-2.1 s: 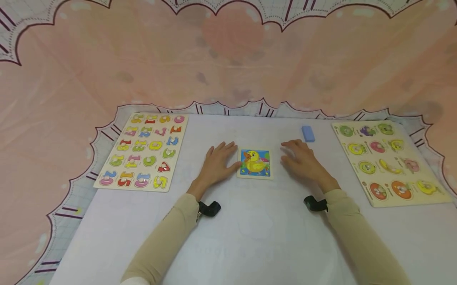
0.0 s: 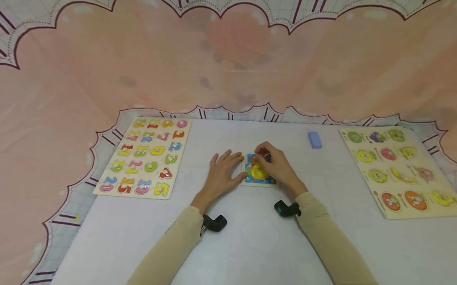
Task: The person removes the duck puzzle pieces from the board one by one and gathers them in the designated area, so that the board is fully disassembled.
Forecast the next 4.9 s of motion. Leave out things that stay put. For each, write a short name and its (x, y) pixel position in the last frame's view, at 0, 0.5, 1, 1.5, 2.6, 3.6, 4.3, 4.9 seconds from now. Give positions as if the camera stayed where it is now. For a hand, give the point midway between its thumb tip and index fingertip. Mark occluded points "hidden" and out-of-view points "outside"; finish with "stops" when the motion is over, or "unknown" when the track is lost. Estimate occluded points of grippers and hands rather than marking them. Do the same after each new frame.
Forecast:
blue jigsaw piece with orange beak: (251, 159) (265, 154) (278, 150) (287, 155) stops
left hand: (240, 165) (250, 174) (256, 183) (254, 180) stops
right hand: (250, 155) (264, 149) (278, 146) (286, 149) (285, 151) (251, 158) (250, 157) (259, 154)

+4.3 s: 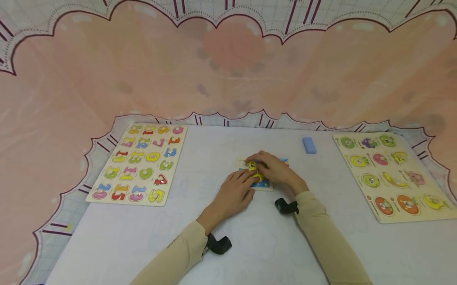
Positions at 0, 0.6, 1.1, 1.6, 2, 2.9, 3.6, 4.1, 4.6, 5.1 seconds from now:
yellow duck head jigsaw piece: (253, 165) (258, 162) (268, 159) (277, 160) (285, 160) (296, 163) stops
right hand: (245, 163) (254, 159) (265, 157) (273, 157) (281, 157) (292, 159) (292, 161) (292, 161) (286, 155) (271, 160)

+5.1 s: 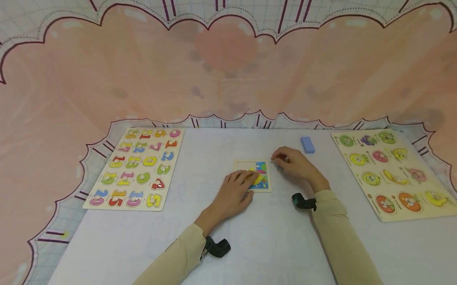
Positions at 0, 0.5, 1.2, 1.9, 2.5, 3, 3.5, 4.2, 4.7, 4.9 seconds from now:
blue and green corner jigsaw piece: (261, 166) (261, 166) (260, 166) (260, 165) (274, 162) (288, 160) (299, 158) (311, 160) stops
right hand: (269, 161) (259, 165) (254, 167) (254, 163) (268, 160) (283, 156) (295, 154) (306, 156) stops

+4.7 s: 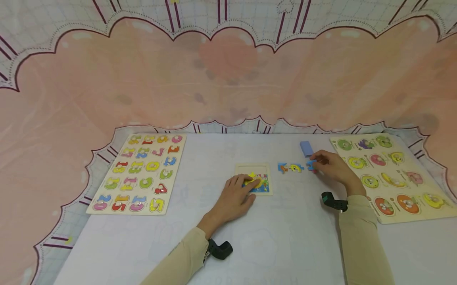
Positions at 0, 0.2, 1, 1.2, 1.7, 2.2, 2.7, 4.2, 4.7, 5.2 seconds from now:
blue and yellow duck chest jigsaw piece: hidden hidden (243, 179) (243, 179) (243, 179) (243, 179) (243, 179) (245, 179) (254, 173) (262, 170)
left hand: (252, 187) (252, 187) (242, 173) (240, 175) unknown
right hand: (306, 162) (306, 163) (307, 160) (303, 159) (270, 165) (244, 176) (244, 177) (244, 178) (252, 173) (262, 168)

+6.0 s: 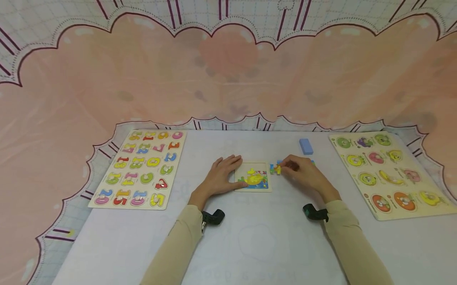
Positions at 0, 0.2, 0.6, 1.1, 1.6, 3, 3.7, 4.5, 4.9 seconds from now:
blue and yellow duck chest jigsaw piece: (276, 169) (279, 170) (281, 173) (282, 176) (282, 176) hidden hidden hidden hidden
right hand: (276, 169) (279, 170) (282, 173) (283, 175) (284, 174) (250, 170) (250, 171) (248, 173) (251, 170)

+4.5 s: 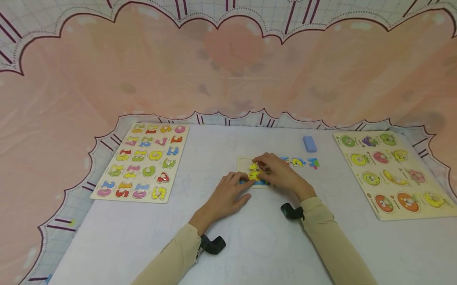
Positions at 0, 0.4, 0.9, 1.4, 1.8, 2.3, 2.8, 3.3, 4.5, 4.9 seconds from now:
yellow duck body jigsaw piece: (254, 169) (257, 167) (265, 167) (275, 169) (283, 169) (289, 170) (298, 171) (299, 172) (298, 173) hidden
right hand: (250, 169) (253, 167) (262, 166) (271, 168) (279, 168) (286, 169) (293, 170) (295, 172) (294, 169) (278, 172)

